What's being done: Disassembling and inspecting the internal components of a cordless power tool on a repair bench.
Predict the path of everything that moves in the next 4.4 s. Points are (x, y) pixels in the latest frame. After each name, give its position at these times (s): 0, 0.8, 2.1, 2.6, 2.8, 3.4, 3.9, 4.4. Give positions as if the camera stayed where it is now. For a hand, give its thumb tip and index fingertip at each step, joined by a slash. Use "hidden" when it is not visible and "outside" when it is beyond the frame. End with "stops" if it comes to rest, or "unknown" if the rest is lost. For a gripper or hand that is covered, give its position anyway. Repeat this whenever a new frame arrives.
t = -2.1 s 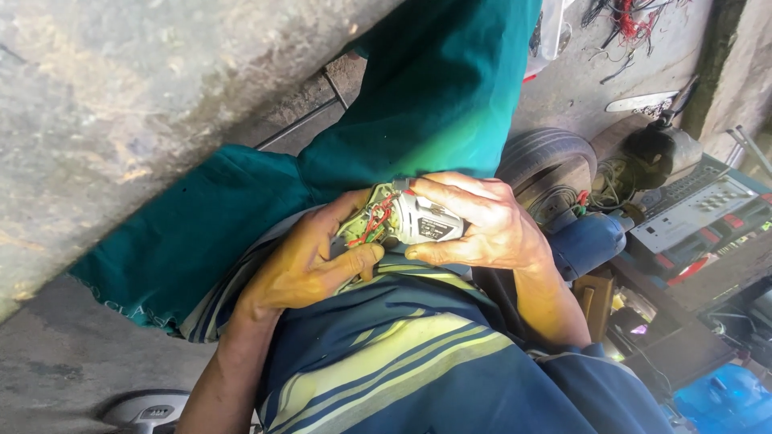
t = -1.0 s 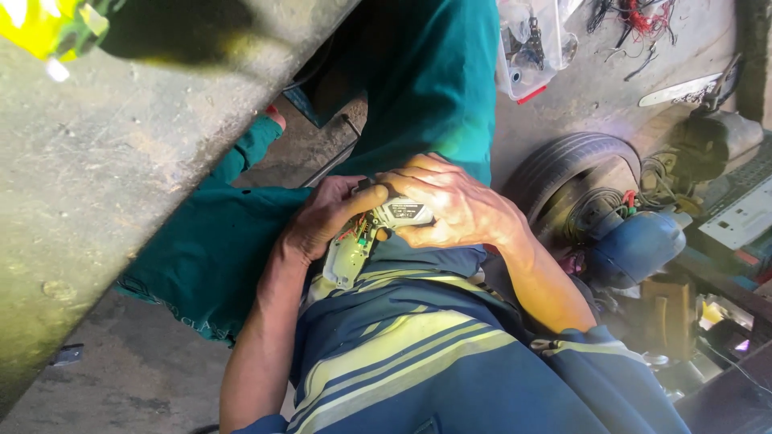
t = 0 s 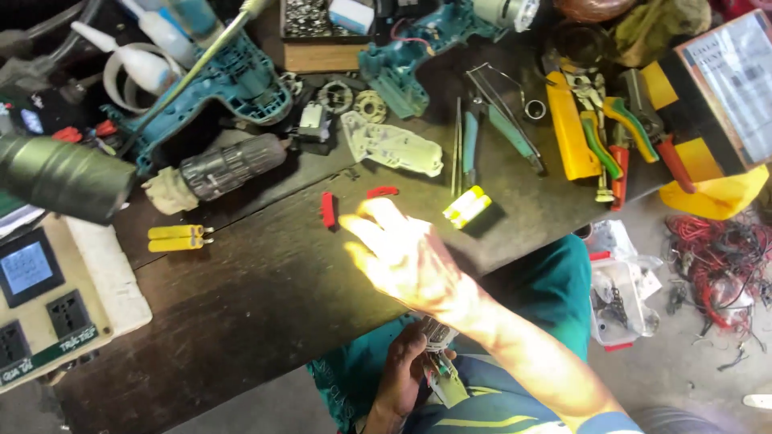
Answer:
gray cordless screwdriver with open handle: (437, 348) (434, 346) (463, 359) (477, 361) (475, 362) (471, 358) stops
small curved red plastic switch piece: (382, 192) (371, 200) (530, 353) (539, 341) (538, 342) (537, 335) (535, 347) (546, 358)
left hand: (423, 334)/(439, 325) (419, 339)/(432, 328) (449, 376)/(459, 336) (473, 384)/(471, 339) (473, 383)/(468, 338) (471, 380)/(465, 335) stops
right hand: (352, 244)/(347, 220) (375, 201)/(376, 196) (526, 368)/(528, 354) (542, 354)/(548, 342) (540, 355)/(544, 346) (535, 349)/(541, 345) (536, 355)/(538, 352) (534, 366)/(541, 361)

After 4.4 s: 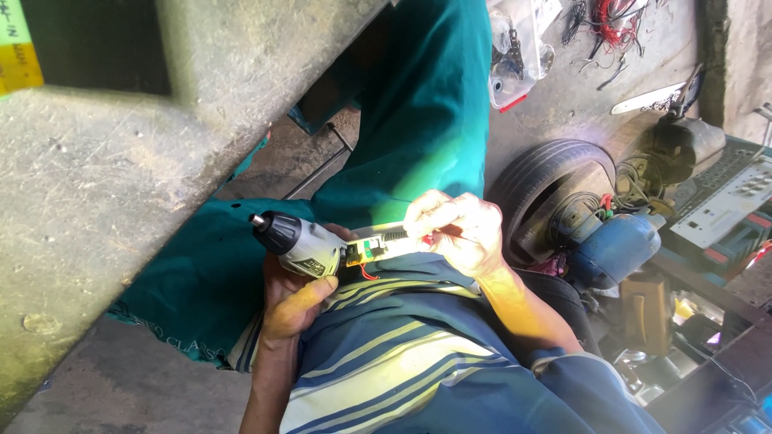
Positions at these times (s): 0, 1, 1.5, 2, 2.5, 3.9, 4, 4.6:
gray cordless screwdriver with open handle: (332, 252) (334, 274) (339, 273) (339, 272) (342, 269) (329, 254) stops
small curved red plastic switch piece: (428, 239) (370, 257) (377, 250) (377, 251) (386, 228) hidden hidden (391, 238)
left hand: (342, 280)/(313, 217) (328, 309)/(316, 251) (336, 304)/(327, 250) (335, 301)/(328, 251) (339, 302)/(330, 251) (328, 272)/(318, 217) (327, 276)/(321, 221) (339, 289)/(322, 222)
right hand: (416, 242)/(425, 231) (387, 256)/(378, 258) (388, 251)/(377, 241) (381, 260)/(383, 243) (384, 237)/(372, 221) (386, 223)/(376, 218) (383, 226)/(374, 221) (384, 232)/(381, 226)

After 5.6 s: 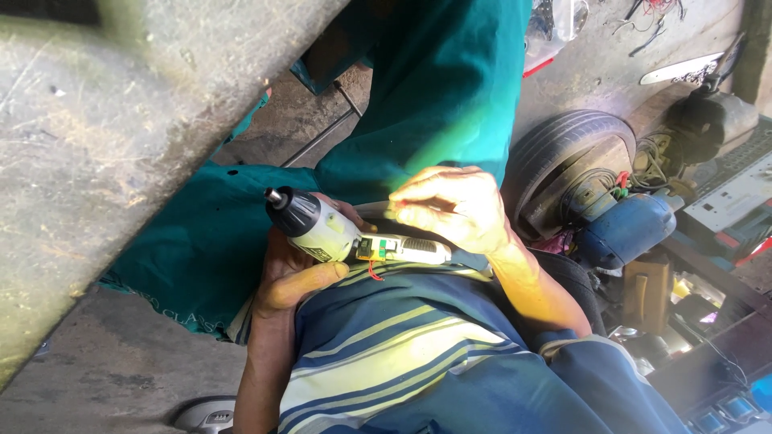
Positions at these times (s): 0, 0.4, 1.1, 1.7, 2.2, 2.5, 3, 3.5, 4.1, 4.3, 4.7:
gray cordless screwdriver with open handle: (344, 239) (342, 229) (352, 217) (354, 222) (352, 225) (350, 221) (368, 227) (376, 227) (348, 214) (352, 212) (364, 222)
small curved red plastic switch piece: hidden hidden (377, 246) (406, 244) (432, 258) (426, 241) (416, 217) (408, 198) (421, 211) (417, 210) (410, 209)
left hand: (356, 270)/(334, 198) (353, 255)/(331, 190) (364, 237)/(334, 182) (382, 247)/(359, 204) (389, 240)/(328, 214) (389, 230)/(323, 219) (395, 250)/(354, 252) (398, 249)/(371, 252) (385, 229)/(322, 208) (388, 229)/(326, 208) (396, 220)/(351, 230)
right hand: (401, 207)/(394, 201) (414, 210)/(407, 200) (387, 237)/(377, 229) (404, 240)/(397, 235) (426, 265)/(418, 257) (436, 255)/(429, 248) (380, 207)/(388, 221) (379, 202)/(393, 222) (435, 200)/(410, 189) (443, 205)/(421, 189) (406, 223)/(411, 205)

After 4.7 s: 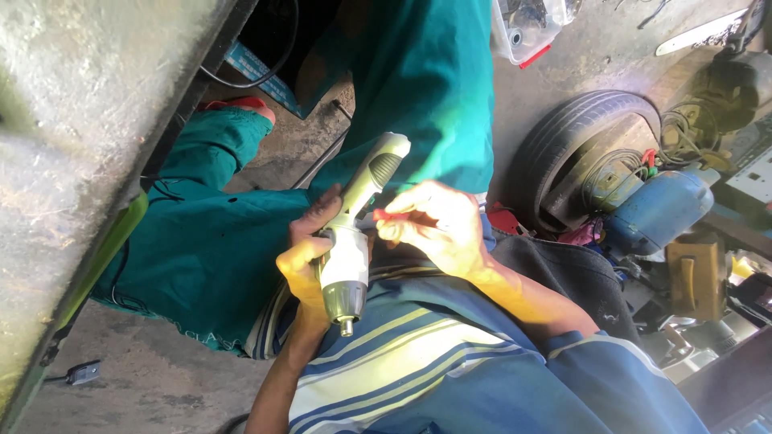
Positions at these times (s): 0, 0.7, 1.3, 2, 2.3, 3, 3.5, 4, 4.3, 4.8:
gray cordless screwdriver with open handle: (344, 233) (346, 229) (353, 235) (366, 252) (352, 246) (349, 240) (344, 236) (344, 236) (340, 235) (332, 231)
small curved red plastic switch piece: (388, 216) (368, 219) (369, 220) (375, 234) (377, 238) (376, 228) (372, 224) (391, 222) (386, 220) (390, 215)
left hand: (375, 228)/(332, 242) (369, 231)/(331, 236) (372, 239)/(343, 247) (377, 288)/(373, 297) (360, 282)/(349, 288) (366, 267)/(351, 281) (355, 265)/(339, 272) (359, 259)/(342, 261) (358, 254)/(338, 260) (351, 227)/(319, 243)
right hand: (387, 229)/(390, 212) (375, 225)/(373, 212) (378, 224)/(380, 221) (380, 228)/(403, 235) (378, 234)/(383, 230) (377, 227)/(382, 222) (380, 230)/(385, 220) (398, 226)/(380, 207) (394, 229)/(380, 197) (388, 225)/(375, 194)

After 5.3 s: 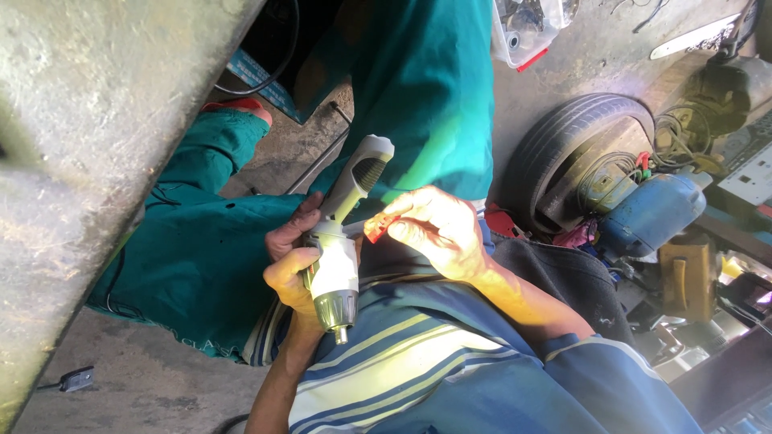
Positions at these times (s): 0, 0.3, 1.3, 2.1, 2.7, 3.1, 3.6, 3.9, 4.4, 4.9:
gray cordless screwdriver with open handle: (330, 240) (323, 237) (339, 238) (346, 257) (327, 231) (334, 231) (345, 246) (351, 248) (357, 250) (337, 232)
small curved red plastic switch piece: (378, 229) (370, 229) (365, 218) (377, 238) (359, 223) (357, 220) (366, 228) (369, 232) (372, 233) (353, 225)
left hand: (363, 237)/(314, 251) (364, 243)/(297, 238) (374, 240)/(323, 239) (363, 280)/(344, 287) (363, 238)/(310, 225) (367, 243)/(324, 223) (359, 247)/(338, 234) (361, 255)/(342, 234) (372, 260)/(352, 243) (360, 252)/(320, 221)
right hand: (393, 222)/(391, 211) (377, 238)/(386, 227) (375, 233)/(379, 232) (379, 245)/(392, 242) (370, 237)/(375, 226) (368, 232)/(371, 224) (371, 234)/(374, 232) (376, 239)/(378, 236) (378, 241)/(384, 233) (367, 232)/(370, 233)

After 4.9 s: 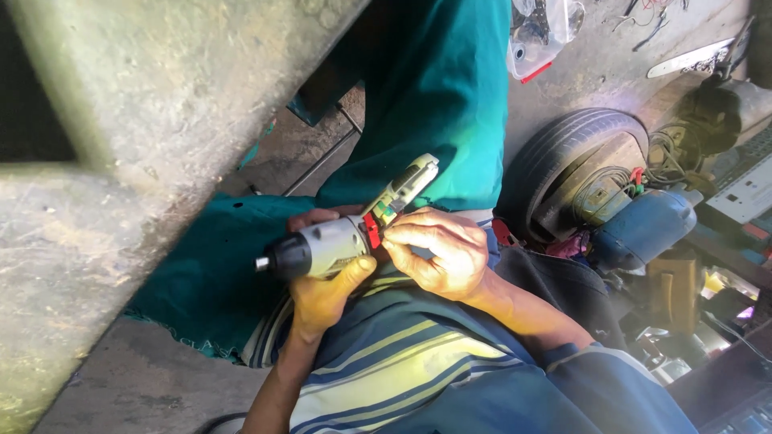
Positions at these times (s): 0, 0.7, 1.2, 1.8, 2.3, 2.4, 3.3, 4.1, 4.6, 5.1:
gray cordless screwdriver with open handle: (350, 235) (359, 231) (363, 235) outside outside outside hidden hidden hidden hidden
small curved red plastic switch piece: (372, 230) (380, 217) (384, 222) (169, 345) hidden hidden hidden hidden hidden hidden
left hand: (372, 257)/(332, 223) (379, 248)/(348, 212) (377, 252)/(356, 221) unknown
right hand: (385, 238)/(389, 238) (394, 240)/(385, 236) (397, 251)/(387, 240) unknown

